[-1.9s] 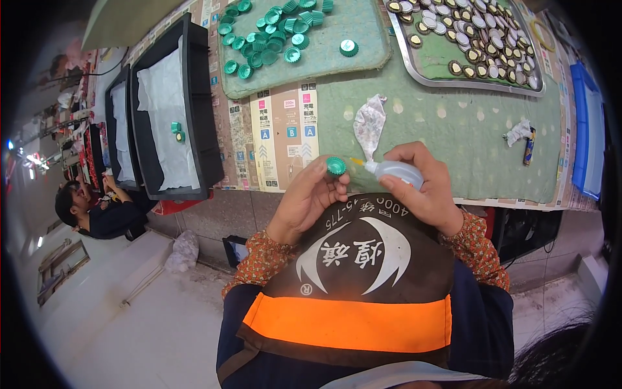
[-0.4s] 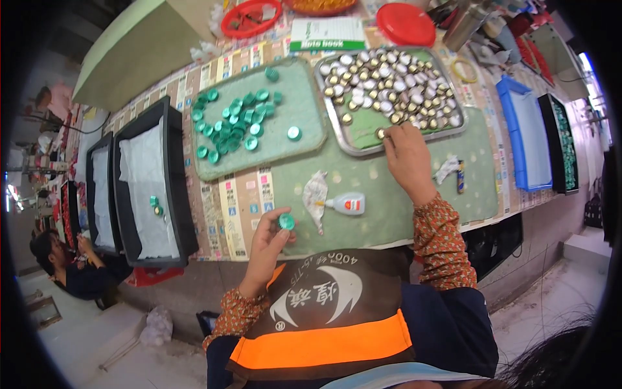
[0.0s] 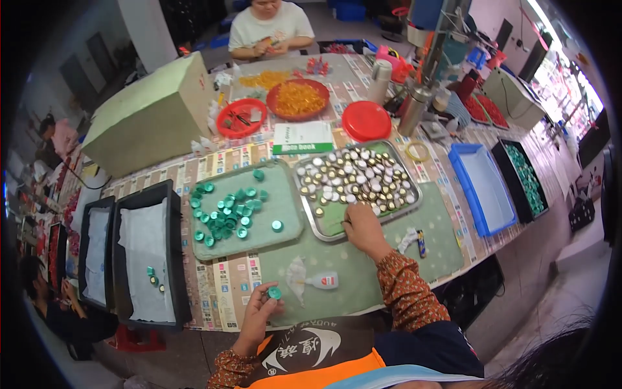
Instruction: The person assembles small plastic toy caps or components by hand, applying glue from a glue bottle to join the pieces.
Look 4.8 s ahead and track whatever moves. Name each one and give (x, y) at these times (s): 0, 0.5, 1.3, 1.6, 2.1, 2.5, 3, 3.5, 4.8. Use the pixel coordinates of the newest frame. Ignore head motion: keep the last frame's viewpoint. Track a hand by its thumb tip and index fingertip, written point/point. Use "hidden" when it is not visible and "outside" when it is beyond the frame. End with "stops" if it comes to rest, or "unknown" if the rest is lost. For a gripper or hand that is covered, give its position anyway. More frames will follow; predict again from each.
green fluted plastic cap: (274, 293) (281, 294) (275, 295) (279, 295) (287, 295) (289, 300) (291, 307) stops
round brown and gold insert: hidden hidden (345, 257) (347, 261) (333, 268) (298, 291) (295, 296) (297, 297) (295, 305)
left hand: (274, 300)/(274, 285) (281, 304)/(281, 286) (267, 296)/(275, 286) (269, 296)/(276, 286) (277, 295)/(285, 286) (280, 297)/(292, 291) (281, 299)/(297, 297) (283, 300)/(298, 298) (296, 310)/(294, 302)
right hand: (346, 221)/(351, 218) (349, 263)/(349, 257) (354, 268)/(354, 251) (352, 271)/(354, 255) (340, 279)/(340, 265) (306, 306)/(301, 289) (303, 311)/(299, 294) (304, 312)/(298, 295) (304, 313)/(304, 302)

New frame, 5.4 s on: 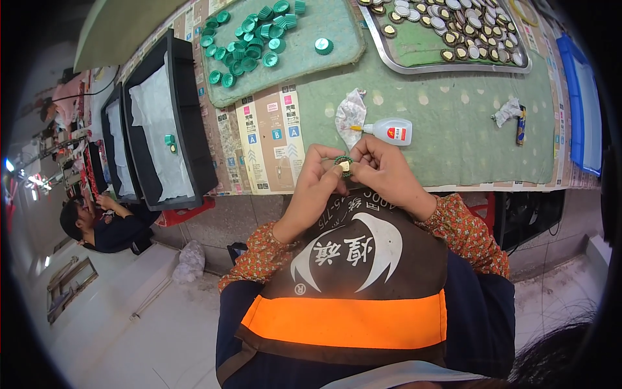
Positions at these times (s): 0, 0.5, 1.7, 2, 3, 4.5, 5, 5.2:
small glue bottle with yellow nozzle: (392, 131) (392, 131) (381, 130) (395, 130) (375, 131) (376, 180) (392, 144) (390, 144)
green fluted plastic cap: (270, 60) (270, 60) (267, 60) (273, 64) (344, 143) (334, 155) (321, 154) (319, 156)
left hand: (339, 168)/(339, 155) (339, 169)/(337, 159) (268, 62)/(264, 56) (279, 72)/(277, 61) (349, 157)/(347, 129) (319, 153)/(342, 139) (306, 152)/(325, 149) (309, 156)/(318, 146)
right hand: (352, 168)/(356, 163) (346, 168)/(351, 169) (396, 145)/(389, 113) (395, 141)/(394, 117) (361, 142)/(367, 131) (362, 188)/(368, 166) (383, 151)/(387, 133) (385, 151)/(386, 132)

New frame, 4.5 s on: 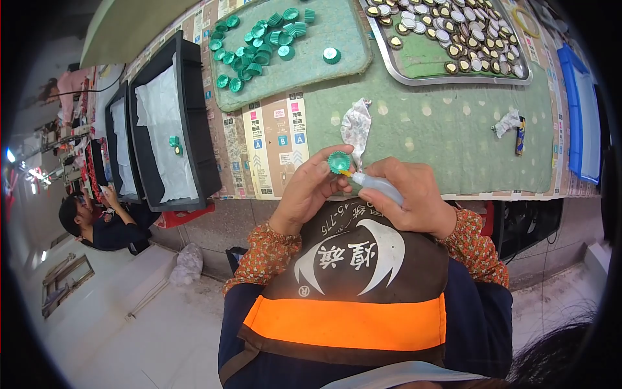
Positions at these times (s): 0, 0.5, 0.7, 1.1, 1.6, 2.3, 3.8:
small glue bottle with yellow nozzle: (380, 188) (396, 154) (393, 154) (390, 147) (394, 140) stops
green fluted plastic cap: (339, 162) (327, 161) (324, 163) (321, 163) (322, 163) (329, 163) (341, 171)
round brown and gold insert: (396, 43) (396, 43) (396, 43) (396, 43) (396, 43) (409, 82) (350, 171)
left hand: (325, 161)/(347, 147) (312, 159)/(330, 157) (315, 164)/(323, 154) (321, 171)/(319, 151) (322, 172)/(320, 152) (322, 167)/(330, 151) (332, 171)/(346, 153)
right hand: (367, 195)/(372, 174) (387, 160)/(391, 143) (388, 160)/(390, 142) (391, 152)/(391, 133) (425, 76)/(428, 64) (411, 91)/(418, 73) (363, 183)/(352, 157)

